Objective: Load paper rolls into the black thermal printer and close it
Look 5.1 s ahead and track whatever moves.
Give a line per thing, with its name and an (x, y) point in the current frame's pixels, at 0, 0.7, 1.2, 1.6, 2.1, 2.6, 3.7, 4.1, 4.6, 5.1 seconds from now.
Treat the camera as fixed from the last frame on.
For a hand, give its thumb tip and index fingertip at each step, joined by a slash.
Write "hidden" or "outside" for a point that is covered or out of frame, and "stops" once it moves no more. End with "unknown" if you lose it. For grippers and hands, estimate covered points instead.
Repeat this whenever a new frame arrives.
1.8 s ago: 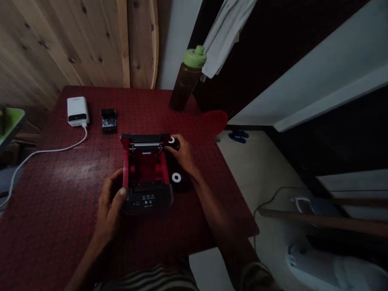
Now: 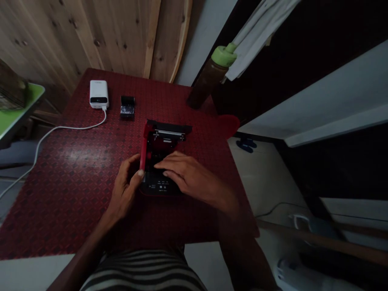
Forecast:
black paper roll with white end: (159, 160) hidden hidden hidden hidden (163, 160) (157, 157) (209, 137) (187, 144) (187, 144)
left hand: (142, 169)/(141, 157) (149, 143)/(144, 145) (149, 162)/(144, 147) (147, 166)/(142, 152) (146, 172)/(142, 155) (148, 170)/(143, 155) (145, 175)/(140, 157) stops
right hand: (164, 169)/(150, 173) (168, 181)/(155, 177) (167, 178)/(157, 180) (177, 191)/(180, 174) (171, 195)/(181, 179) (171, 195)/(180, 178) (158, 162)/(153, 159) (205, 140)/(207, 133) (183, 150)/(185, 141) (187, 179)/(186, 168)

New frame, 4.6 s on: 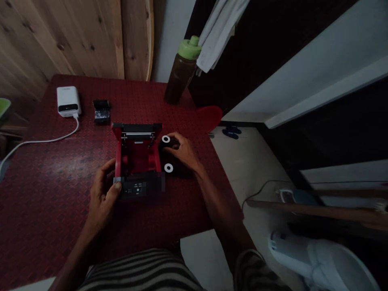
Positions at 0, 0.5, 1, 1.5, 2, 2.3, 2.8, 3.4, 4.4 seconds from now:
black paper roll with white end: (169, 170) (169, 170) (166, 160) (132, 164) (132, 165) (131, 167) hidden hidden hidden
left hand: (120, 179)/(117, 161) (121, 178)/(118, 161) (120, 180)/(117, 161) (121, 181)/(118, 162) (121, 180)/(118, 162) (117, 176)/(116, 159) (114, 143)/(115, 148) (124, 167)/(120, 152) (122, 175)/(118, 161)
right hand: (163, 148)/(164, 139) (170, 176)/(167, 166) (166, 167)/(157, 150) (142, 165)/(134, 165) (141, 167)/(128, 164) (137, 168)/(134, 176) (146, 179)/(136, 180) (142, 182)/(135, 180) (148, 195)/(154, 178)

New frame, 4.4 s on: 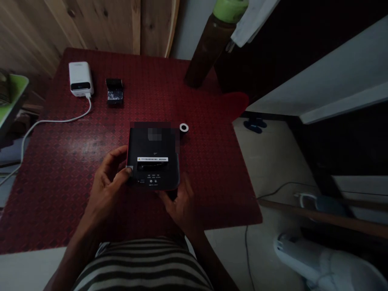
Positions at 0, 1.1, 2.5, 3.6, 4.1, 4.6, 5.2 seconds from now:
black and red thermal printer: (153, 158) (151, 151) (153, 152) (152, 152) stops
black paper roll with white end: (183, 130) (183, 130) (183, 130) (184, 131) (159, 151) (150, 150) (147, 151)
black paper roll with white end: hidden (147, 152) (190, 164) (180, 166) hidden hidden hidden
right hand: (159, 185)/(166, 168) (162, 145)/(159, 139) (186, 167)/(186, 160) (178, 135)/(180, 130) (165, 160)/(157, 147) (158, 150)/(152, 152) (153, 161)/(144, 170)

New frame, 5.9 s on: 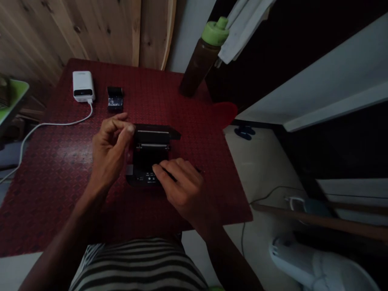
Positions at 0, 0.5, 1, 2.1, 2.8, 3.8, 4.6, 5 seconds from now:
black paper roll with white end: (150, 152) (150, 152) (150, 152) (150, 152) (145, 148) (176, 131) stops
black paper roll with white end: (176, 167) (176, 167) (176, 167) (176, 167) (176, 167) (176, 167) (198, 163) (146, 152)
left hand: (132, 125)/(133, 131) (137, 155)/(131, 138) (133, 163)/(130, 147) (132, 164)/(129, 149) stops
right hand: (159, 168)/(152, 169) (160, 170)/(149, 171) (177, 176)/(169, 164) (175, 158)/(163, 154) (148, 155)/(145, 151) (178, 141)/(178, 130) (188, 168)/(182, 154) (155, 153)/(145, 155)

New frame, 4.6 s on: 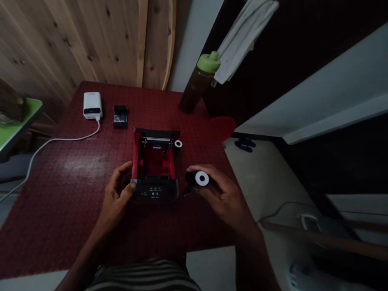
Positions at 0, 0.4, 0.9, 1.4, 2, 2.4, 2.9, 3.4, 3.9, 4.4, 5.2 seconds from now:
black paper roll with white end: (199, 179) (150, 166) (152, 165) (151, 164) (150, 165) (154, 164) stops
left hand: (135, 180)/(132, 164) (135, 180)/(133, 165) (135, 180)/(133, 165) (135, 180)/(133, 164) (135, 181)/(133, 165) (133, 139)/(134, 130) (139, 166)/(133, 151) (140, 169)/(136, 152) (136, 171)/(133, 154) (138, 178)/(135, 159) (138, 178)/(134, 159)
right hand: (190, 184)/(183, 170) (157, 168)/(148, 170) (155, 167)/(146, 171) (149, 174)/(146, 182) (152, 172)/(151, 180) (161, 174)/(153, 180) (161, 180)/(154, 183) (155, 186)/(155, 188) (162, 191)/(157, 177) (162, 200)/(172, 181) (164, 202)/(172, 181)

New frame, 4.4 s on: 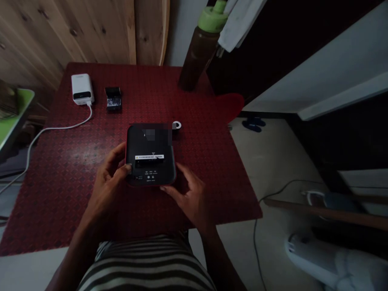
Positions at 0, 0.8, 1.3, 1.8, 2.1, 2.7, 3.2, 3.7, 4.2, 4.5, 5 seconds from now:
black and red thermal printer: (150, 155) (151, 153) (149, 149) (148, 148) (148, 148) (150, 149) stops
black paper roll with white end: (149, 148) (149, 148) (149, 148) (148, 146) (148, 142) (173, 138) (207, 147) (210, 157) (186, 158) (191, 156) (184, 164)
right hand: (160, 183)/(170, 164) (162, 185)/(170, 164) (157, 141)/(153, 137) (149, 149)/(144, 148) (148, 144)/(144, 145) (168, 145)/(168, 137) (208, 145)/(196, 141) (197, 166)/(205, 154) (183, 160)/(183, 158) (190, 160)/(187, 155) (185, 168)/(176, 157)

